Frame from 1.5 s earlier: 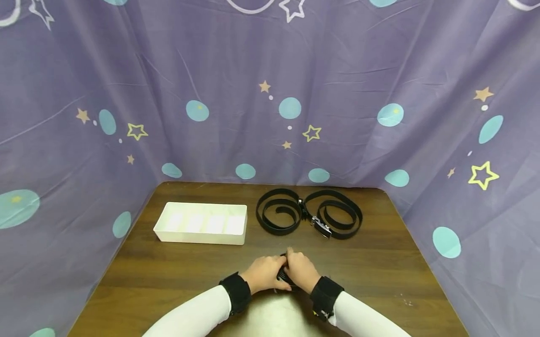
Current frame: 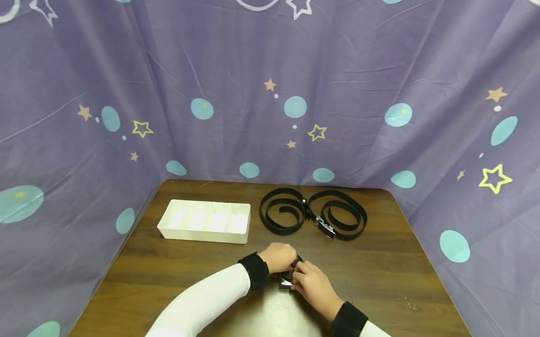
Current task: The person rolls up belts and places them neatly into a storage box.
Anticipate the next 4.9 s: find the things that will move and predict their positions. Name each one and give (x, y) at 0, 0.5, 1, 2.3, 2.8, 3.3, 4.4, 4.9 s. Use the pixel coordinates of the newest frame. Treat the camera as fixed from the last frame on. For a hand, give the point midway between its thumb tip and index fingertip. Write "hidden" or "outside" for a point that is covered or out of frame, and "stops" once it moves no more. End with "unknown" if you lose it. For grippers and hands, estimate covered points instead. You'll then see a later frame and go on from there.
black leather belt: (289, 271) (289, 271) (287, 273) (292, 273) (295, 271) (282, 265) (240, 219) (239, 220)
left hand: (295, 268) (296, 268) (293, 269) (296, 286) (296, 284) (284, 271) (243, 221) (244, 207)
right hand: (298, 289) (290, 293) (284, 307) (304, 290) (313, 272) (326, 270) (321, 275) (318, 273)

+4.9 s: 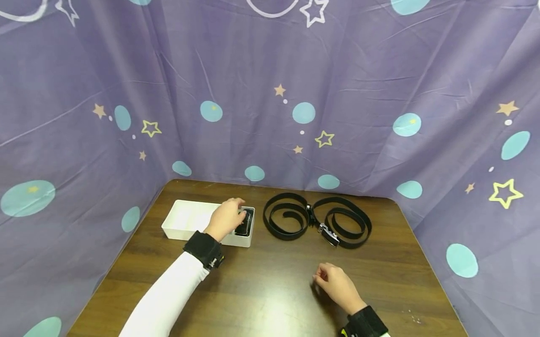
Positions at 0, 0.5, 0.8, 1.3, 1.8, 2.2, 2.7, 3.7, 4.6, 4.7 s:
black leather belt: (287, 216) (287, 216) (287, 216) (286, 217) (286, 247) (278, 287) (275, 291) (281, 286) (288, 281) (291, 276)
left hand: (249, 211) (273, 274) (271, 281) (272, 285) (267, 278) (262, 268) (264, 270) (283, 272) (296, 272) (296, 270)
right hand: (322, 280) (319, 282) (313, 267) (288, 238) (286, 275) (272, 323) (297, 253) (321, 299) (277, 308) (277, 301)

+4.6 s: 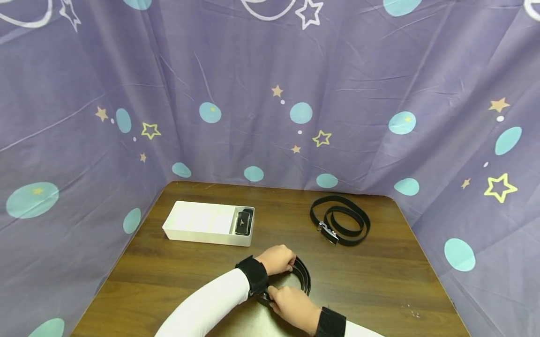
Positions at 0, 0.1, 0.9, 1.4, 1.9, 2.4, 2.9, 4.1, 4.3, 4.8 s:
black leather belt: (288, 279) (291, 274) (289, 273) (288, 271) (297, 263) (294, 280) (284, 289) (291, 292) (287, 291) (275, 268)
left hand: (295, 270) (296, 268) (289, 286) (290, 301) (276, 308) (254, 275) (283, 264) (301, 291) (295, 287) (277, 263)
right hand: (278, 306) (278, 299) (300, 259) (302, 258) (314, 255) (312, 273) (291, 281) (289, 261) (298, 258) (327, 255)

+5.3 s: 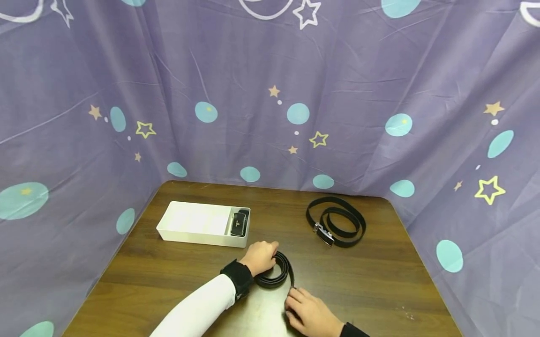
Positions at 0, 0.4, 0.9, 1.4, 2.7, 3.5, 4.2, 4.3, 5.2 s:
black leather belt: (273, 271) (278, 272) (279, 269) (275, 266) (304, 256) (279, 288) (277, 286) (277, 286) (284, 289)
left hand: (277, 259) (283, 262) (283, 266) (279, 289) (271, 311) (256, 261) (282, 263) (282, 264) (284, 278)
right hand: (292, 312) (273, 303) (278, 290) (285, 285) (312, 253) (289, 295) (285, 296) (285, 297) (279, 264)

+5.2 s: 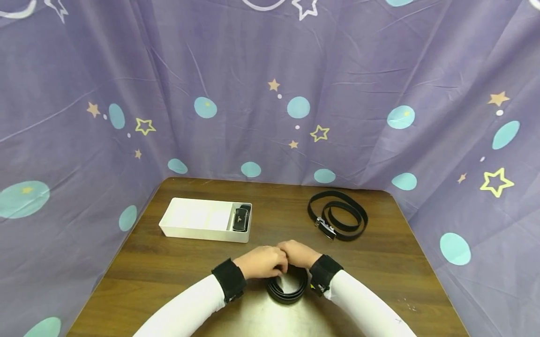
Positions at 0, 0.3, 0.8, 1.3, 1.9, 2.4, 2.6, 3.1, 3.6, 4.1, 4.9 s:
black leather belt: (287, 284) (288, 283) (276, 270) (270, 258) (285, 264) (283, 263) (281, 263) (277, 263) (276, 264) (303, 246) (281, 293)
left hand: (286, 273) (284, 291) (275, 280) (271, 266) (288, 274) (282, 272) (281, 270) (291, 292) (294, 294) (265, 304) (263, 261)
right hand: (281, 259) (277, 262) (304, 246) (306, 286) (277, 293) (284, 286) (285, 288) (288, 259) (280, 250) (314, 238) (291, 285)

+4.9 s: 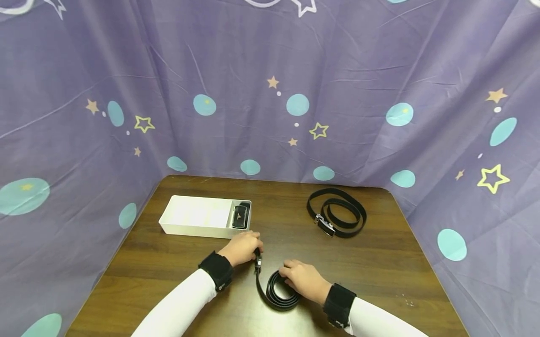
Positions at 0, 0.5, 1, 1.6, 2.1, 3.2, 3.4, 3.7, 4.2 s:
black leather belt: (281, 289) (281, 283) (281, 283) (283, 284) (284, 283) (270, 262) (273, 259) (280, 263) (280, 261)
left hand: (262, 258) (284, 256) (284, 264) (285, 274) (287, 274) (268, 258) (272, 255) (278, 257) (279, 262)
right hand: (290, 281) (288, 274) (289, 273) (289, 269) (288, 257) (321, 260) (308, 285) (284, 296) (282, 279)

